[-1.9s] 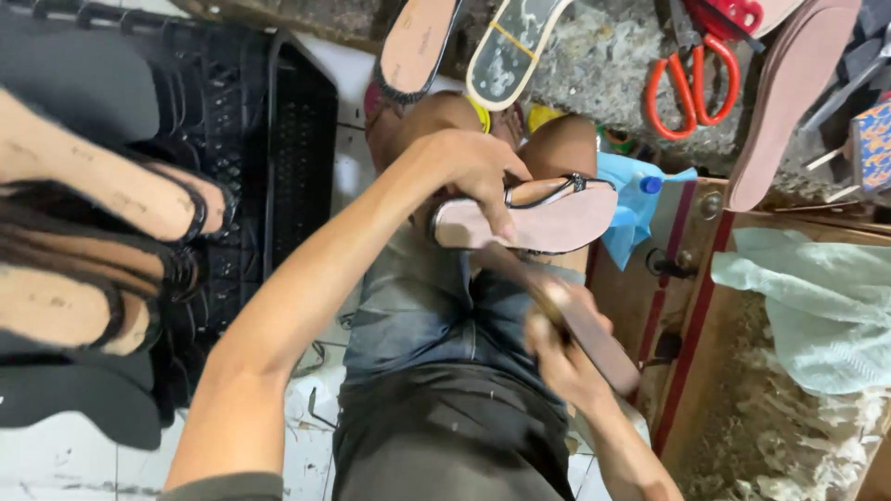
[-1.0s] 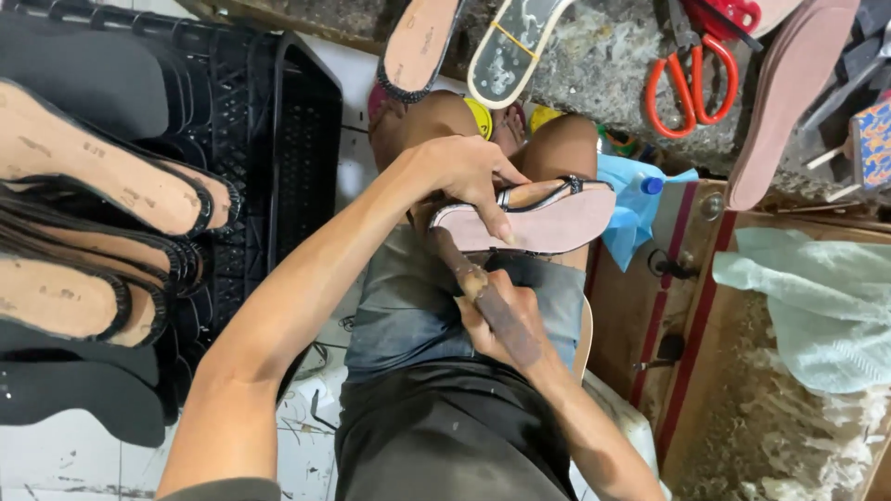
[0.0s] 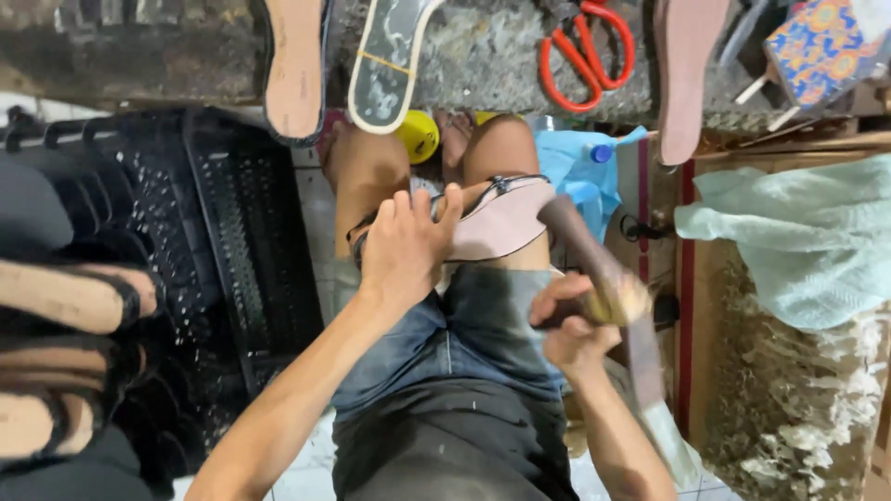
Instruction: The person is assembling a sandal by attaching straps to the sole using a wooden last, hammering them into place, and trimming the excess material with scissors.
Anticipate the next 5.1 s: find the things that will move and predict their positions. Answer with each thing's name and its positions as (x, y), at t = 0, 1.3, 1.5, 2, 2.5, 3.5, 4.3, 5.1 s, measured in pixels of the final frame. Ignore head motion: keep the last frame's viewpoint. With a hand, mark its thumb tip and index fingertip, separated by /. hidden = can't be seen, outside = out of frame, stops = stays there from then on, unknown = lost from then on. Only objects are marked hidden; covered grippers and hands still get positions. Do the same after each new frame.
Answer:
black strappy sandal with pink sole: (476, 227) (481, 223) (475, 222) (473, 219) (472, 230) (458, 261) (447, 249) (444, 256)
cobbler's hammer: (610, 295) (522, 300) (528, 305) (533, 294) (486, 303) (550, 343) (516, 266) (495, 216)
left hand: (418, 217)/(453, 183) (447, 191)/(456, 186) (428, 224)/(461, 187) (434, 194)/(451, 182) (440, 212)/(455, 192) (470, 262)/(429, 228) (462, 256)/(411, 223) (470, 269)/(410, 235)
right hand: (555, 290)/(521, 282) (502, 329)/(503, 307) (512, 316)/(505, 263) (562, 324)/(535, 313) (475, 332)/(484, 309) (517, 332)/(525, 324) (481, 250)/(484, 241) (451, 218)/(449, 194)

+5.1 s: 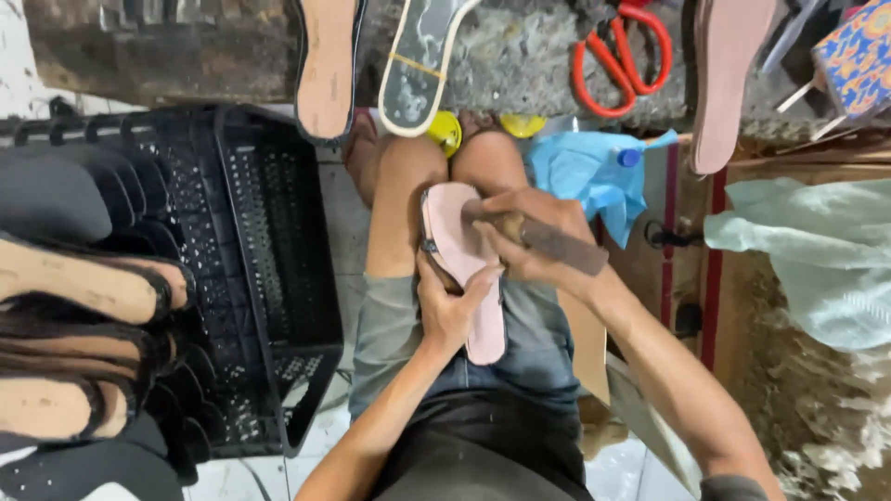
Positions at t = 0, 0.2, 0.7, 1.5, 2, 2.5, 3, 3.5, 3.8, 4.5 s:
black strappy sandal with pink sole: (466, 264) (467, 265) (458, 261) (463, 282) (462, 259) (450, 234) (454, 242) (456, 243) (466, 256) (443, 312)
wooden shoe last: hidden hidden hidden (439, 264) (460, 222) (445, 202) (439, 211) (440, 210) (464, 227) hidden
cobbler's hammer: (522, 230) (532, 226) (485, 225) (549, 232) (571, 278) (533, 182) (603, 279) (520, 272) (435, 369) (491, 430)
left hand: (492, 278)/(433, 241) (488, 272)/(433, 236) (485, 264)/(433, 232) (491, 290)/(451, 222) (420, 273)/(453, 208) (420, 229)/(447, 192) (426, 228)/(448, 191) (428, 233)/(448, 194) (485, 292)/(451, 217) (430, 302)/(409, 257)
right hand: (478, 229)/(476, 206) (497, 232)/(497, 207) (466, 226)/(455, 218) (509, 251)/(497, 214) (532, 267)/(533, 246) (500, 196)/(513, 197) (543, 257)/(547, 215) (485, 265)/(493, 245) (445, 383)/(413, 346) (623, 89)/(627, 48)

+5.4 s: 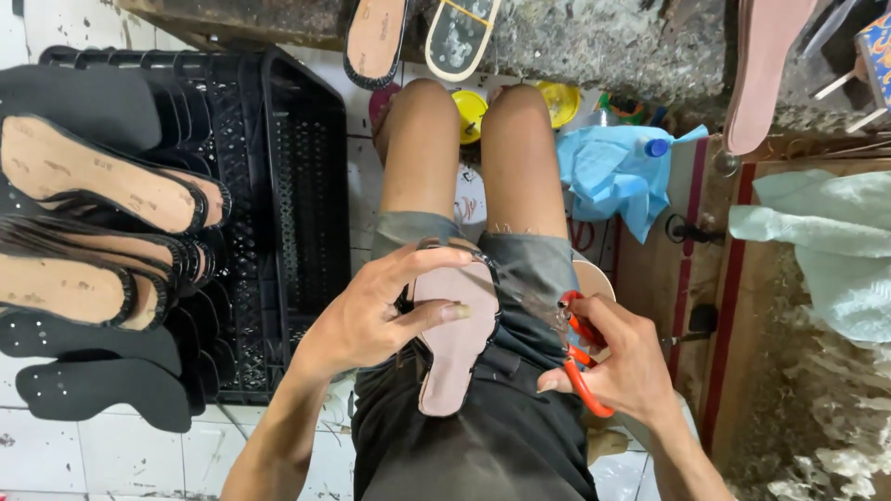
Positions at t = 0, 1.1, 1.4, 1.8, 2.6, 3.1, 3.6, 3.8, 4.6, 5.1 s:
black strappy sandal with pink sole: (454, 327) (454, 330) (459, 325) (460, 321) (457, 338) (454, 340) (433, 317) (437, 296) (461, 281) (477, 305)
wooden shoe last: hidden hidden hidden (453, 270) (467, 286) (481, 279) (455, 254) (444, 237) (494, 213) (499, 232)
orange-handled scissors: (565, 331) (554, 319) (565, 321) (576, 321) (566, 311) (570, 309) (609, 278) (615, 151) (659, 25) outside
left hand: (460, 314)/(471, 260) (464, 326)/(440, 230) (476, 326)/(453, 244) (490, 330)/(475, 238) (503, 345)/(506, 252) (506, 339)/(515, 268) (482, 311)/(481, 255) (473, 262)/(478, 235) (452, 236)/(472, 215) (453, 256)/(463, 227)
right hand: (539, 389)/(572, 322) (511, 375)/(575, 316) (525, 377)/(587, 329) (532, 376)/(592, 328) (521, 358)/(590, 313) (524, 354)/(593, 306) (576, 297)/(617, 272) (610, 176)/(636, 150) (656, 49)/(667, 22) (609, 10)/outside

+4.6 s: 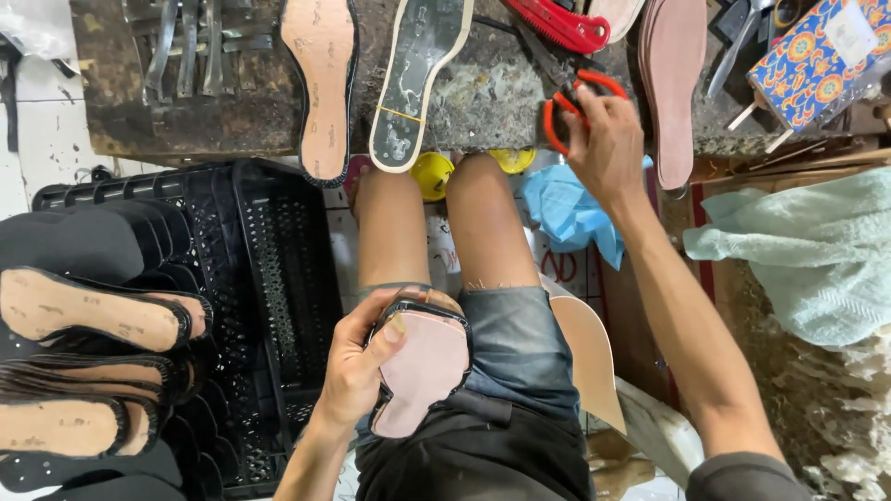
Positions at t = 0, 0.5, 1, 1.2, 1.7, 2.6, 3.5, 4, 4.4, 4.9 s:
black strappy sandal with pink sole: (418, 362) (438, 380) (434, 438) (430, 454) (428, 454) (399, 364) (229, 236) (408, 294) (458, 369) (393, 310)
wooden shoe last: (434, 299) (444, 312) hidden hidden hidden (418, 366) (380, 345) (469, 324) stops
orange-handled scissors: (571, 95) (526, 75) (532, 81) stops
left hand: (402, 324)/(421, 297) (409, 338)/(416, 309) (424, 386)/(431, 382) (419, 405)/(419, 411) (413, 393)/(406, 411) (340, 350)/(328, 288) (265, 282)/(214, 261) (351, 311)/(376, 271) (402, 344)/(468, 332) (322, 303)/(424, 269)
right hand: (571, 115)/(575, 93) (521, 92)/(530, 80) (434, 399)/(429, 368) (440, 418)/(427, 385) (445, 417)/(424, 382) (469, 392)/(463, 346) (438, 398)/(450, 356) (426, 377)/(434, 375) (533, 288)/(523, 276) (457, 396)/(480, 362)

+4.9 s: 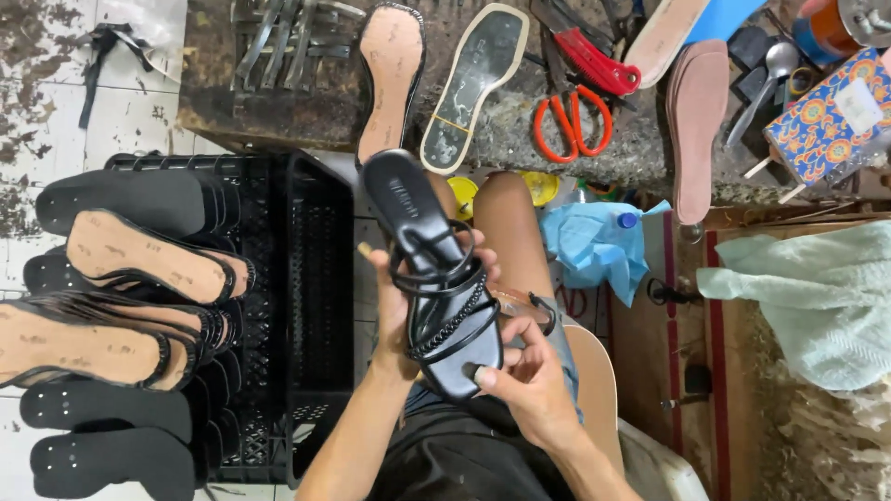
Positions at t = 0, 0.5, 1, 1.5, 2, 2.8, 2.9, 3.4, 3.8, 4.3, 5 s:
black strappy sandal with pink sole: (436, 278) (549, 247) outside hidden hidden hidden hidden hidden hidden hidden hidden
wooden shoe last: (512, 303) (512, 303) (533, 287) (564, 267) (557, 258) (463, 281) (458, 280) (452, 286) (457, 287) (424, 304) (381, 272)
tan insole with black edging: (388, 84) (388, 84) (388, 84) (388, 84) (388, 84) (393, 67) (393, 61) (341, 58) (385, 251) (365, 261) (472, 371)
left hand: (382, 253)/(472, 239) (461, 235)/(513, 221) (588, 297)/(561, 299) (604, 282)/(579, 292) (616, 279)/(583, 289) (422, 107)/(388, 71) (413, 105)/(385, 69) (387, 136)/(328, 91) (398, 271)/(406, 233) (406, 306)/(446, 263) (344, 244)/(399, 228)
right hand: (481, 371)/(503, 346) (570, 354)/(571, 316) outside outside unknown

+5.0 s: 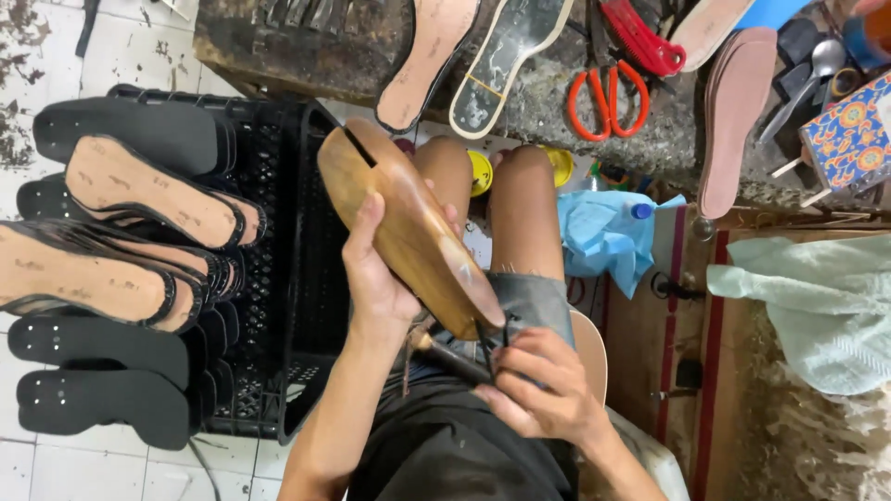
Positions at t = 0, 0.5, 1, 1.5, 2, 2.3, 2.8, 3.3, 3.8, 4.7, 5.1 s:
wooden shoe last: (411, 230) (419, 245) (485, 392) (485, 385) (463, 347) (422, 283) (409, 258) (460, 224) (461, 194) (486, 332) (494, 407)
tan insole with black edging: (490, 341) (451, 317) (460, 330) (459, 332) hidden hidden hidden (429, 178) (431, 162) (453, 252) (469, 324)
thin black strap: hidden hidden hidden hidden hidden hidden hidden hidden hidden (535, 279) (494, 379)
left hand: (373, 195)/(429, 187) (389, 207)/(429, 206) (496, 390)/(515, 351) (500, 386)/(505, 322) (474, 303)/(442, 291) (387, 213)/(363, 212) (393, 200)/(373, 201) (466, 188)/(456, 182) (466, 171)/(458, 178) (514, 270)/(465, 236) (519, 359)/(492, 321)
right hand: (477, 381)/(498, 370) (495, 349)/(495, 325) (512, 322)/(510, 295) (514, 323)/(510, 305) (514, 323)/(505, 278) (435, 376)/(474, 308) (481, 275)/(473, 218) outside outside (542, 294)/(539, 274) (544, 379)/(547, 388)

